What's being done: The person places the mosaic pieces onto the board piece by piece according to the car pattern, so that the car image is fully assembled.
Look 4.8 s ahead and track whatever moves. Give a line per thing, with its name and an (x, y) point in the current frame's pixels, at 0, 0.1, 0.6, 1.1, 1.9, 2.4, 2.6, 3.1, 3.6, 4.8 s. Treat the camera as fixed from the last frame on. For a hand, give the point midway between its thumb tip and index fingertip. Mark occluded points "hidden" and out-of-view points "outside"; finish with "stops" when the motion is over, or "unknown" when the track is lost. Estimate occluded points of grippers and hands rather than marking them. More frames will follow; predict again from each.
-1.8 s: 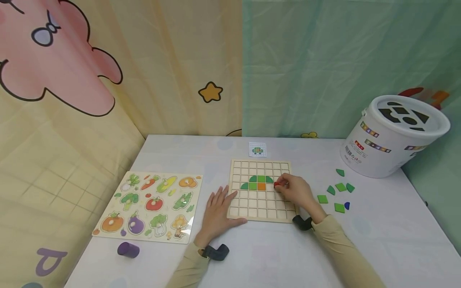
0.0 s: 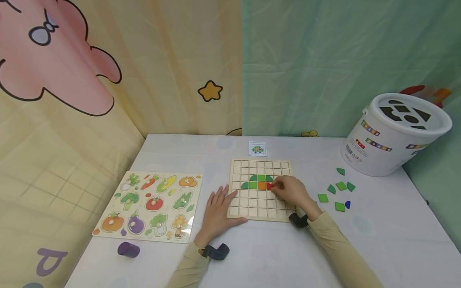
dark green quarter-circle mosaic piece: (331, 189) (331, 189) (331, 189) (331, 189) (330, 185) (326, 183) (313, 182) (286, 183) (278, 185) (278, 186)
right hand: (272, 189) (274, 189) (305, 183) (330, 188) (330, 188) (326, 186) (314, 185) (288, 185) (279, 186) (279, 188)

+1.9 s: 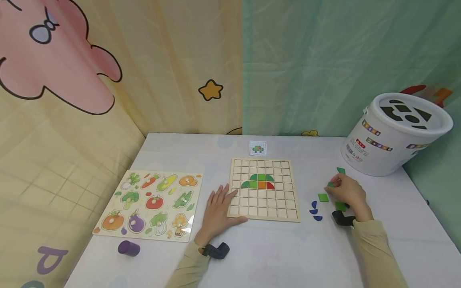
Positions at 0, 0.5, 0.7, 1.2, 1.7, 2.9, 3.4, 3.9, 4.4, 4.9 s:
dark green quarter-circle mosaic piece: (331, 185) (327, 183) (313, 182) (286, 182) (279, 185) stops
right hand: (330, 188) (327, 185) (314, 184) (288, 184) (279, 186) (279, 187) (281, 189) (311, 177) (337, 171) (341, 173)

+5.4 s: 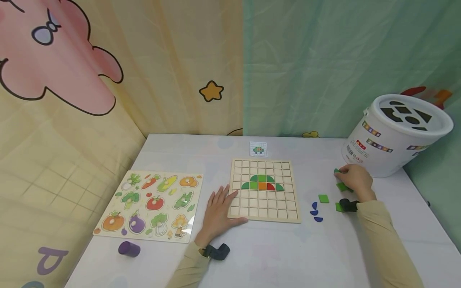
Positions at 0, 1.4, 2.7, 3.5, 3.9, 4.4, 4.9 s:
dark green quarter-circle mosaic piece: (337, 171) (304, 173) (245, 192) stops
right hand: (339, 175) (305, 176) (245, 192) (244, 193) (245, 194) (260, 193) (302, 189)

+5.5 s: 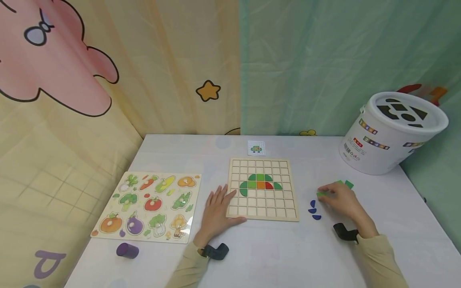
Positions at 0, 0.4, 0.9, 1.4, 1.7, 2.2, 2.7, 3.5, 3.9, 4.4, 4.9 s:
light green square mosaic piece: (321, 195) (323, 196) (323, 196) (317, 191) (295, 191) (265, 192) (253, 192) stops
right hand: (319, 196) (321, 198) (321, 199) (315, 193) (296, 193) (265, 194) (252, 192) (251, 192) (252, 193) (262, 194) (310, 192)

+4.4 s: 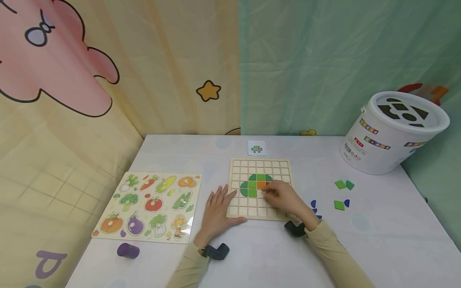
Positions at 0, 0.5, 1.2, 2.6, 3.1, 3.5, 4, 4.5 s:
light green square mosaic piece: (339, 206) (339, 205) (339, 204) (316, 191) (280, 189) (266, 192) (261, 193) (261, 193)
right hand: (263, 194) (310, 192) (338, 204) (312, 194) (281, 191) (266, 191) (261, 192) (262, 193)

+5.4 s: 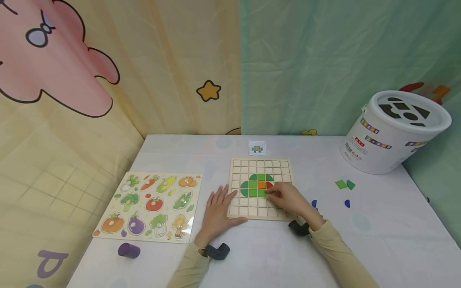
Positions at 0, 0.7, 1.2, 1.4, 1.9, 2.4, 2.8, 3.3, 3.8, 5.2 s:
light green square mosaic piece: (341, 184) (340, 184) (340, 184) (335, 185) (328, 187) (318, 187) (292, 190) (272, 194) stops
right hand: (267, 196) (319, 180) (339, 186) (336, 188) (330, 189) (317, 189) (290, 193) (272, 196) (271, 193) (276, 196)

